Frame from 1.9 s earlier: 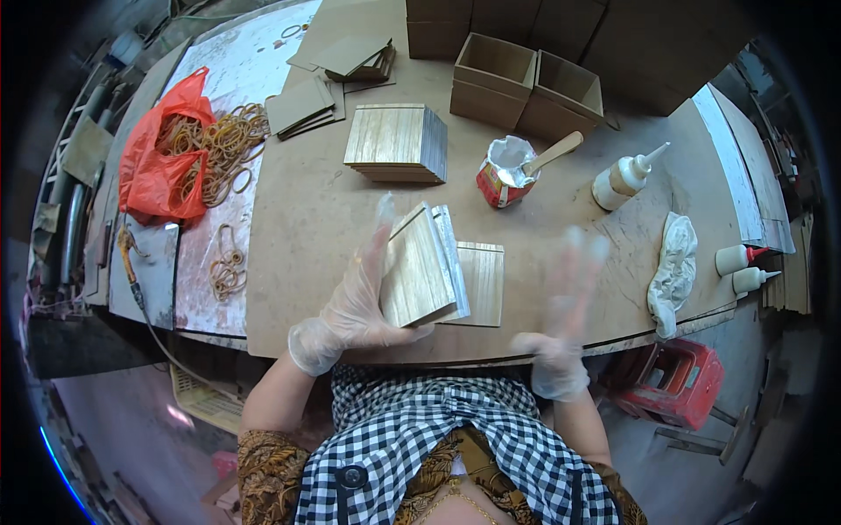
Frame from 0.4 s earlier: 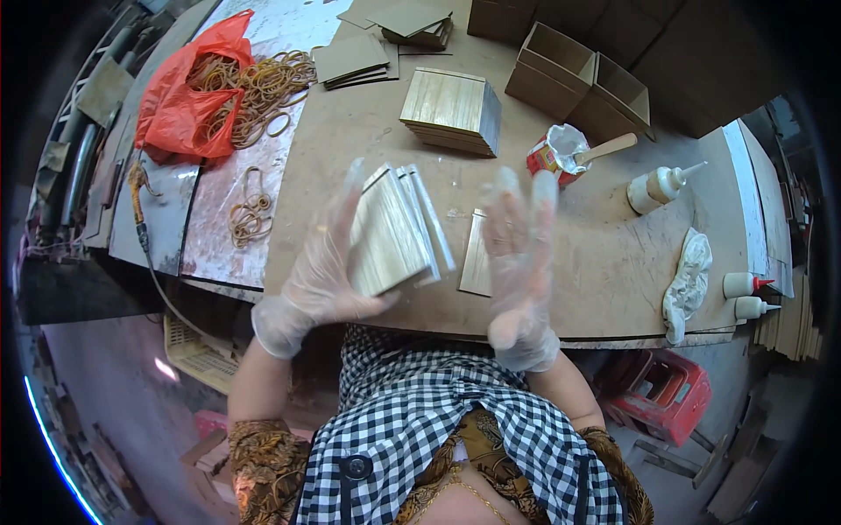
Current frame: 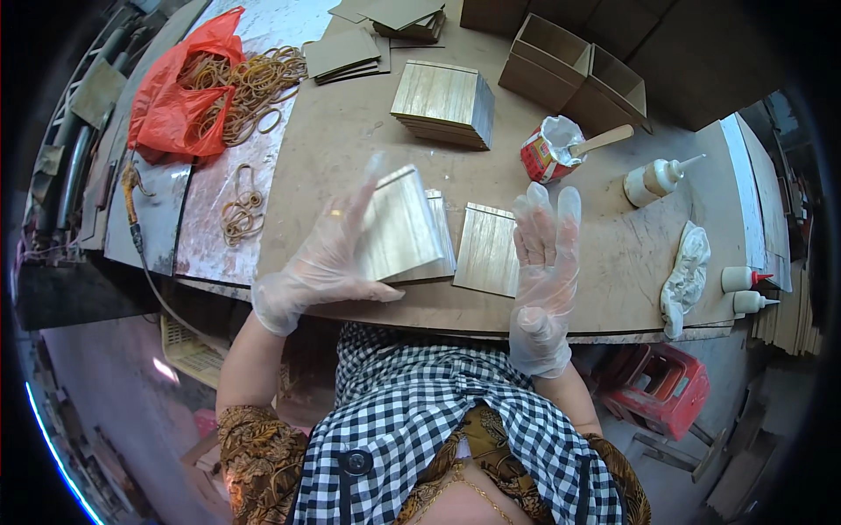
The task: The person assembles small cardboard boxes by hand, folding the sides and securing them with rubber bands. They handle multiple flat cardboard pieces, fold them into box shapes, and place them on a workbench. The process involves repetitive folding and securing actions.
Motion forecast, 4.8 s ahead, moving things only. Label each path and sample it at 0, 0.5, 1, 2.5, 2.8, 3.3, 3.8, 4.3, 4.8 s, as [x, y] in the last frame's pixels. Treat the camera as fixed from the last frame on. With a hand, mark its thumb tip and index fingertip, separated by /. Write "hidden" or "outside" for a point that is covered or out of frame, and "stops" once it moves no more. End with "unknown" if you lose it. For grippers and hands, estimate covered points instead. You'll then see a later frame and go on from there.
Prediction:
grooved wooden panel: [394, 226] [323, 227] stops
grooved wooden panel: [434, 243] [434, 243] [419, 236] [443, 271] [436, 275] [316, 145] [407, 198] [415, 211] [415, 211]
grooved wooden panel: hidden hidden hidden [462, 267] [467, 274] [334, 171] [316, 155] stops
left hand: [394, 293]/[378, 162] [323, 300]/[315, 171] [394, 293]/[413, 178] [429, 363]/[413, 199] [425, 369]/[396, 197] [308, 192]/[298, 95] [396, 246]/[416, 129] [378, 235]/[366, 145] [229, 192]/[225, 177]
right hand: [524, 330]/[571, 204] [546, 317]/[577, 206] [549, 315]/[572, 209] [450, 363]/[502, 186] [451, 370]/[508, 185] [517, 317]/[571, 198] [515, 305]/[554, 199] [533, 296]/[560, 207] [556, 301]/[574, 237]

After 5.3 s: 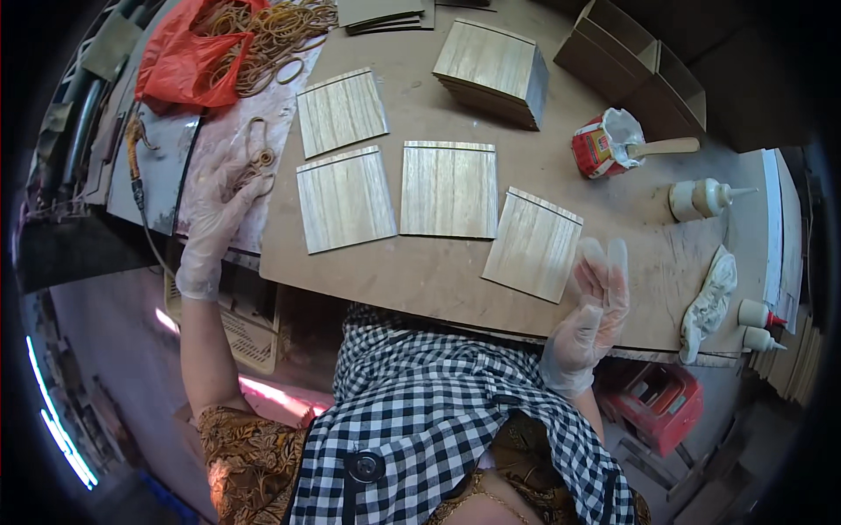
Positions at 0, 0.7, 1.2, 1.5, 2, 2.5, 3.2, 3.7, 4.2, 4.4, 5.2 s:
brown cardboard square: [381, 9] [381, 9] [381, 9] [381, 9] [381, 9] outside [527, 259] [499, 120] [473, 126] [459, 132] [457, 143]
left hand: [257, 182]/[252, 160] [212, 159]/[213, 159] [213, 108]/[216, 103] [268, 46]/[271, 28] [366, 42]/outside [357, 22]/outside [462, 297]/[480, 189] [427, 252]/[451, 129] [363, 224]/[317, 151] [346, 231]/[285, 177] [347, 234]/[287, 184]
right hand: [594, 309]/[615, 257] [596, 316]/[611, 267] [604, 307]/[612, 262] [600, 306]/[607, 267] [603, 305]/[610, 273] [602, 310]/[609, 269] [567, 283]/[554, 261] [525, 142]/[531, 123] [496, 139]/[499, 121] [476, 145]/[476, 129] [478, 155]/[473, 141]

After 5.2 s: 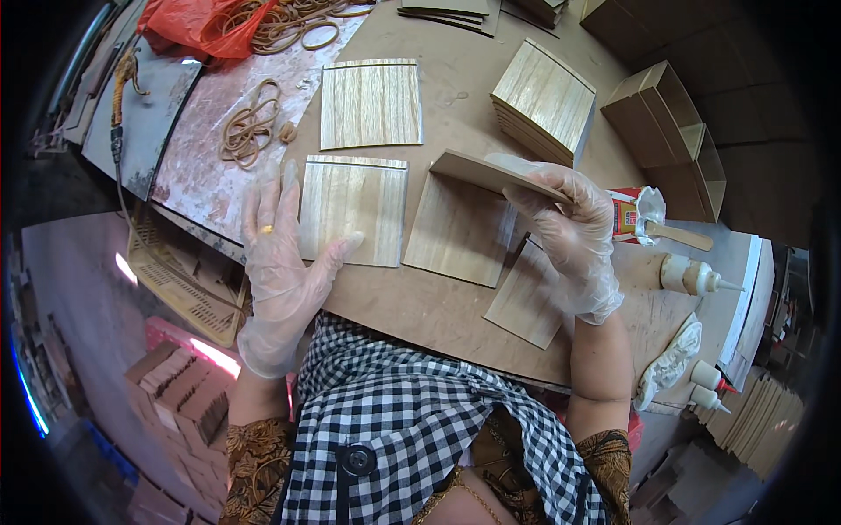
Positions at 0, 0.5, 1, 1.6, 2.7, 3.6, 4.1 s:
grooved wooden panel: [353, 210] [353, 210] [353, 210] [350, 227] [404, 188] [413, 201] [417, 204]
brown cardboard square: [497, 177] [493, 179] [492, 166] [488, 163] [486, 159] stops
left hand: [352, 242]/[295, 172] [326, 274]/[308, 148] [311, 268]/[327, 148] [322, 240]/[309, 146] [400, 144]/[397, 84] [407, 165]/[420, 131] [410, 170]/[404, 120]
right hand: [514, 196]/[517, 184] [512, 194]/[509, 180] [504, 186]/[499, 164] [497, 179]/[499, 159] [494, 166]/[493, 150] stops

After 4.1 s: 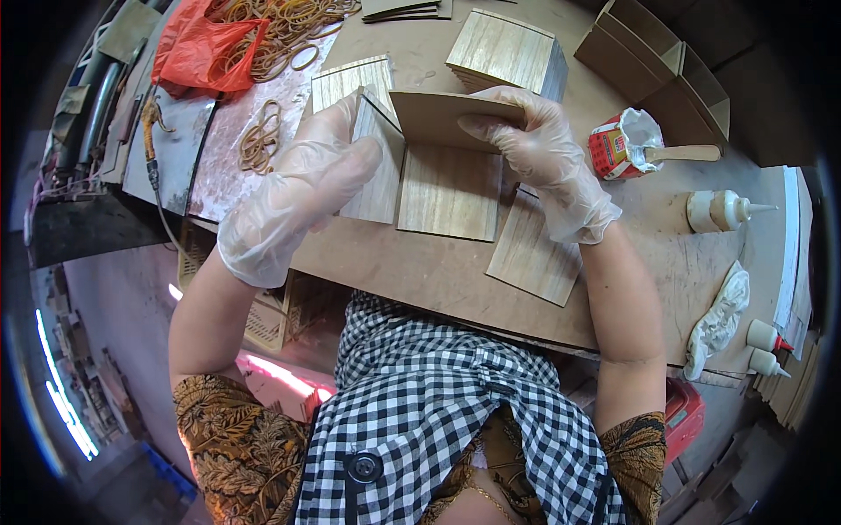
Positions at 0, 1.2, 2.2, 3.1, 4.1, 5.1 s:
grooved wooden panel: [376, 160] [383, 163] [381, 167] [386, 168] stops
grooved wooden panel: [535, 251] [535, 251] [535, 251] [535, 251] [535, 251] [553, 251]
left hand: [376, 139]/[378, 106] [397, 150]/[389, 147] [387, 168]/[372, 158] [412, 170]/[415, 158] [410, 174]/[416, 143] [517, 282]/[606, 197]
right hand: [464, 124]/[459, 109] [501, 147]/[512, 85] [423, 259]/[434, 212] [447, 238]/[438, 202] [479, 117]/[467, 98] [604, 337]/[627, 312]

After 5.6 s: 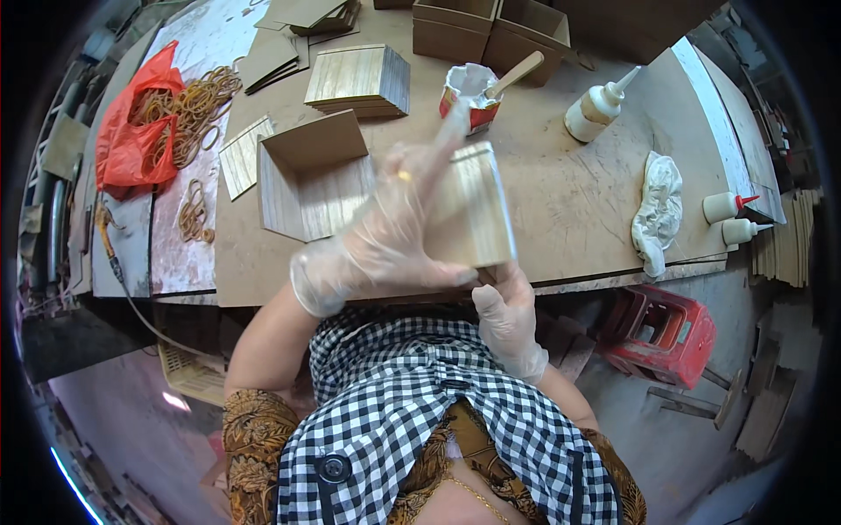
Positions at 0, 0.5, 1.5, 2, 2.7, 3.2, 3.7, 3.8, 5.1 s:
grooved wooden panel: [280, 192] [280, 192] [272, 188] [265, 184] [266, 183] [276, 184] [286, 201] [286, 201] [241, 180]
grooved wooden panel: [335, 197] [335, 197] [330, 196] [328, 195] [333, 193] [339, 193] [348, 210] [347, 212] [344, 200]
grooved wooden panel: [467, 210] [425, 169] [390, 165] [381, 165] [370, 165] [373, 163] [374, 168] [374, 168] [313, 175]
brown cardboard square: [315, 140] [315, 140] [318, 141] [311, 141] [308, 139] [316, 140] [331, 149] [331, 149] [297, 145]
left hand: [462, 273]/[465, 119] [203, 212]/[212, 167] [267, 182]/[282, 149] [268, 183]/[283, 152] [282, 190]/[281, 154] [288, 197]/[283, 160] [254, 171]/[286, 153] [245, 158]/[280, 141] [249, 131]/[239, 104]
right hand: [476, 278]/[471, 242] [426, 197]/[425, 185] [403, 201]/[403, 187] [400, 203]/[403, 198] [396, 204]/[400, 201] [397, 211]/[399, 211] [398, 221]/[394, 212] [398, 221]/[394, 212] [381, 226]/[425, 147]

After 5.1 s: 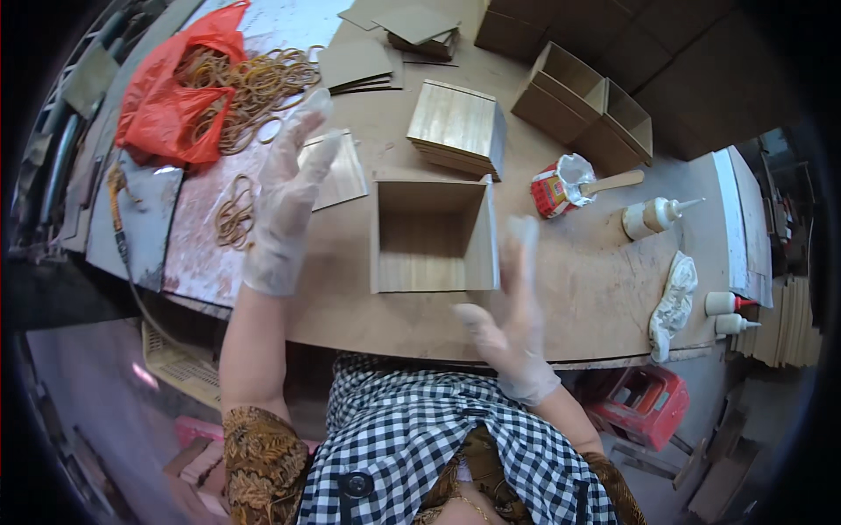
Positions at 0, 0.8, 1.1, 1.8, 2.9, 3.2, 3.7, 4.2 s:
grooved wooden panel: [335, 171] [317, 154] [352, 240] [423, 352] [385, 400] [415, 374] [433, 381] [433, 361]
left hand: [340, 151]/[327, 110] [315, 204]/[288, 89] [376, 346]/[239, 123] [432, 428]/[326, 291] [292, 375]/[311, 310] [190, 286]/[251, 224] [339, 323]/[382, 320] [279, 230]/[329, 270]
right hand: [468, 297]/[527, 232] [543, 321]/[590, 275] [464, 418]/[509, 239] [471, 499]/[390, 250] [427, 485]/[374, 279] [452, 477]/[369, 284] [500, 466]/[368, 342] [493, 431]/[376, 332]

